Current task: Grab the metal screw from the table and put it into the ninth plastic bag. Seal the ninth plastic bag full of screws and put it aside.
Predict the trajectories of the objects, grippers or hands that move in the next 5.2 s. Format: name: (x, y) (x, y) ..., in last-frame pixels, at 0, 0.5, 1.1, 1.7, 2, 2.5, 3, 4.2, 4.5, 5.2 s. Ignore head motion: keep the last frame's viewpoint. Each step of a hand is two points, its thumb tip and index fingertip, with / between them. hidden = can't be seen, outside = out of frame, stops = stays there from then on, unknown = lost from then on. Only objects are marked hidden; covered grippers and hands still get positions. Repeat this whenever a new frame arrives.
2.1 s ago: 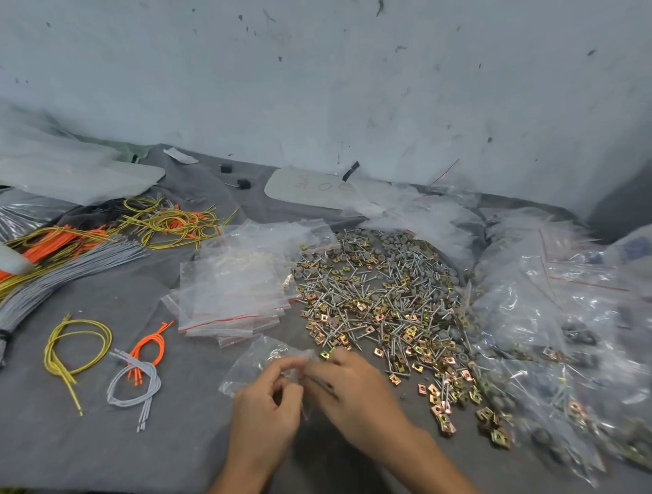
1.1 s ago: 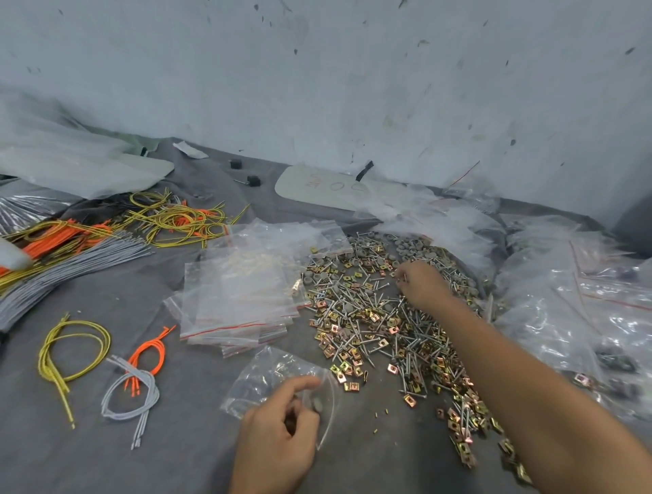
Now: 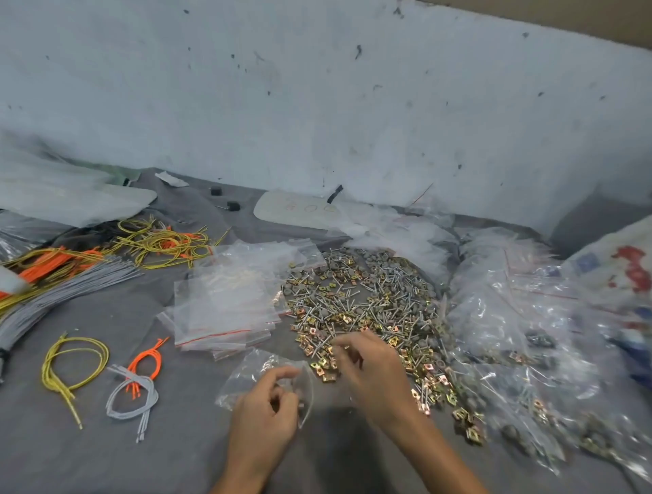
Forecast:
clear zip bag of screws: (263, 379) (261, 379) (258, 381) (267, 384) (284, 387) (320, 319) (340, 296) (349, 337) (344, 334) (378, 338)
left hand: (288, 395)/(300, 371) (288, 397)/(303, 382) (287, 397)/(296, 369) (307, 416)/(310, 377) (321, 437)/(307, 397) (307, 300)/(310, 298) (323, 267)/(326, 269) (349, 299)/(348, 301) (332, 301)/(333, 302) (371, 316)/(371, 322)
right hand: (335, 349)/(329, 346) (358, 309)/(359, 313) (330, 362)/(332, 363) (308, 390)/(305, 367) (326, 374)/(306, 357) (342, 294)/(336, 297) (364, 267)/(362, 265) (351, 304)/(355, 304) (376, 315)/(380, 320) (389, 324)/(389, 322)

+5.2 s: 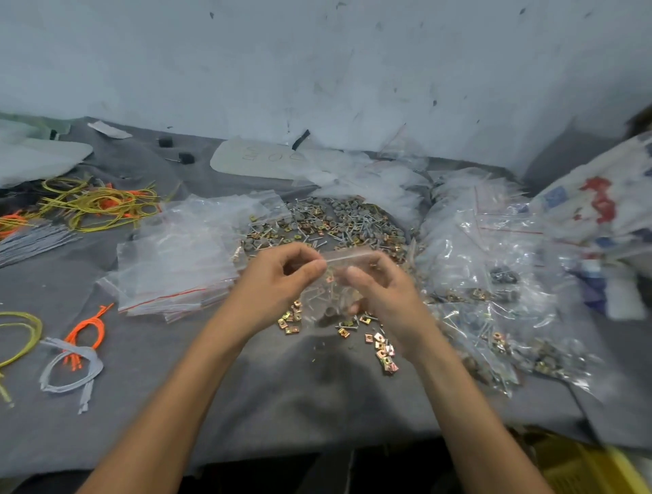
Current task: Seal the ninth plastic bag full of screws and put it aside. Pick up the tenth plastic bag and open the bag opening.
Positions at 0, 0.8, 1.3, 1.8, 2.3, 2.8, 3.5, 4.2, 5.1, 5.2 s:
clear zip bag of screws: (334, 285) (529, 257) hidden hidden hidden hidden hidden hidden hidden hidden
clear zip bag: hidden (186, 273) (180, 268) (238, 311) (234, 309) (223, 307) (229, 290) (229, 287) stops
left hand: (325, 264)/(325, 269) (236, 286)/(242, 284) (210, 284)/(213, 287) (267, 324)/(276, 330) (275, 325)/(269, 327) (243, 312)/(256, 298) (247, 301)/(259, 284) (249, 295)/(261, 278) (249, 299)/(256, 282) (249, 299)/(252, 286)
right hand: (345, 271)/(346, 268) (515, 258)/(555, 251) (310, 347)/(304, 322) (276, 314)/(275, 320) (274, 316)/(291, 309) (268, 342)/(262, 342) (269, 326)/(257, 307) (274, 319)/(264, 308) (347, 298)/(352, 306) (346, 293)/(349, 298)

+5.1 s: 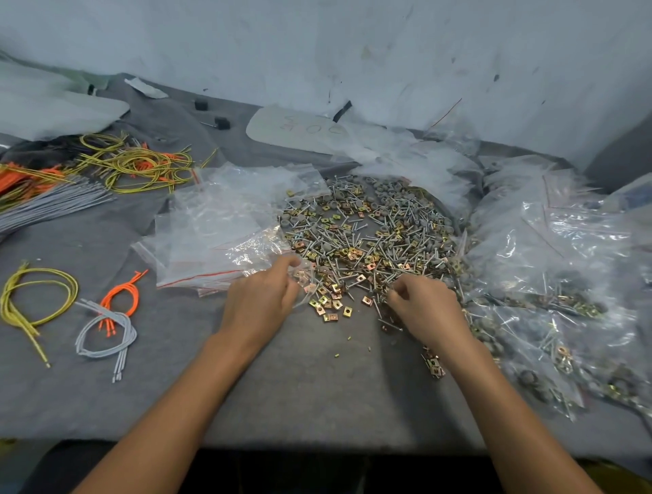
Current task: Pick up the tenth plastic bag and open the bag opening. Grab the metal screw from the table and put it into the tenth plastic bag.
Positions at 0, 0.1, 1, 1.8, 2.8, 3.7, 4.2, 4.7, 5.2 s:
left hand: (288, 280)/(297, 263) (288, 280)/(293, 266) (296, 275)/(302, 260) (292, 276)/(305, 256) (294, 276)/(307, 257) (295, 278)/(308, 252) (293, 277)/(306, 255) stops
right hand: (393, 290)/(397, 299) (393, 284)/(395, 290) (301, 279)/(297, 270) (330, 276)/(332, 272) (393, 283)/(393, 287) (308, 290)/(310, 282) (385, 289)/(383, 293) (388, 311)/(391, 312) (352, 301)/(360, 301)

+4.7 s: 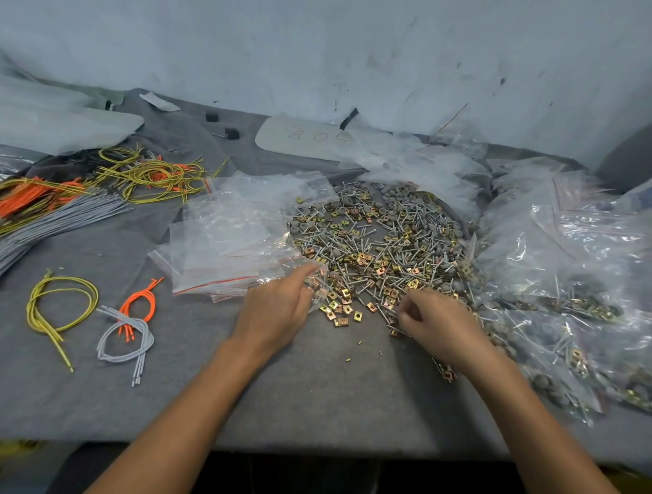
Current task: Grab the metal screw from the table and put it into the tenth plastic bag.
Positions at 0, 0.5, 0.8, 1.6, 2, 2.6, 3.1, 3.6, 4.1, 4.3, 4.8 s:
right hand: (398, 315)/(401, 316) (362, 306)/(370, 305) (317, 295)/(323, 291) (324, 291)/(318, 290) (310, 297)/(314, 288) (312, 304)/(306, 295) (378, 294)/(371, 290) (371, 307)/(370, 305) (365, 305)/(370, 303) (361, 314)/(364, 309) (342, 308)/(341, 294)

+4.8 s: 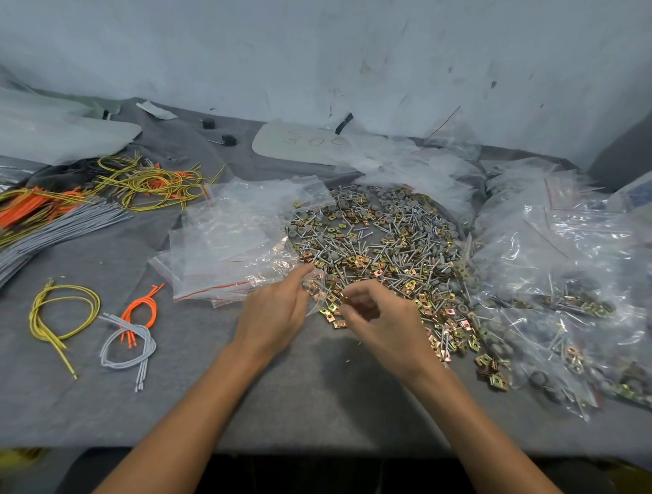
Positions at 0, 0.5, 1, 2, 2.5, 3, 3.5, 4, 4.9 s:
right hand: (341, 310)/(340, 296) (311, 287)/(301, 278) (339, 311)/(334, 313) (332, 302)/(327, 284) (327, 303)/(326, 291) (332, 301)/(332, 299) (320, 294)/(323, 290) (349, 289)/(345, 288) (334, 307)/(328, 303)

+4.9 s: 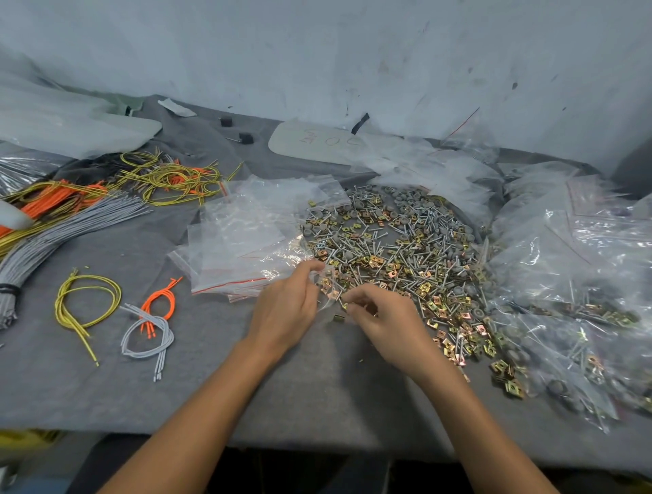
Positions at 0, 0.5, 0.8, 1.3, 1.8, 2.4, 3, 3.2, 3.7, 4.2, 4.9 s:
left hand: (311, 279)/(323, 262) (311, 281)/(323, 262) (311, 278)/(323, 261) (311, 279)/(324, 262) (311, 277)/(324, 261) (311, 278)/(325, 265) (312, 281)/(326, 266) (313, 280)/(327, 266) (303, 273)/(317, 260) (333, 300)/(334, 269) (330, 294)/(328, 272)
right hand: (349, 306)/(343, 302) (322, 294)/(314, 287) (334, 315)/(333, 309) (326, 303)/(324, 298) (374, 291)/(373, 284) (370, 316)/(371, 312) (330, 300)/(327, 289) (327, 296)/(323, 278) (359, 267)/(353, 261) (354, 264)/(356, 266) (329, 296)/(330, 290)

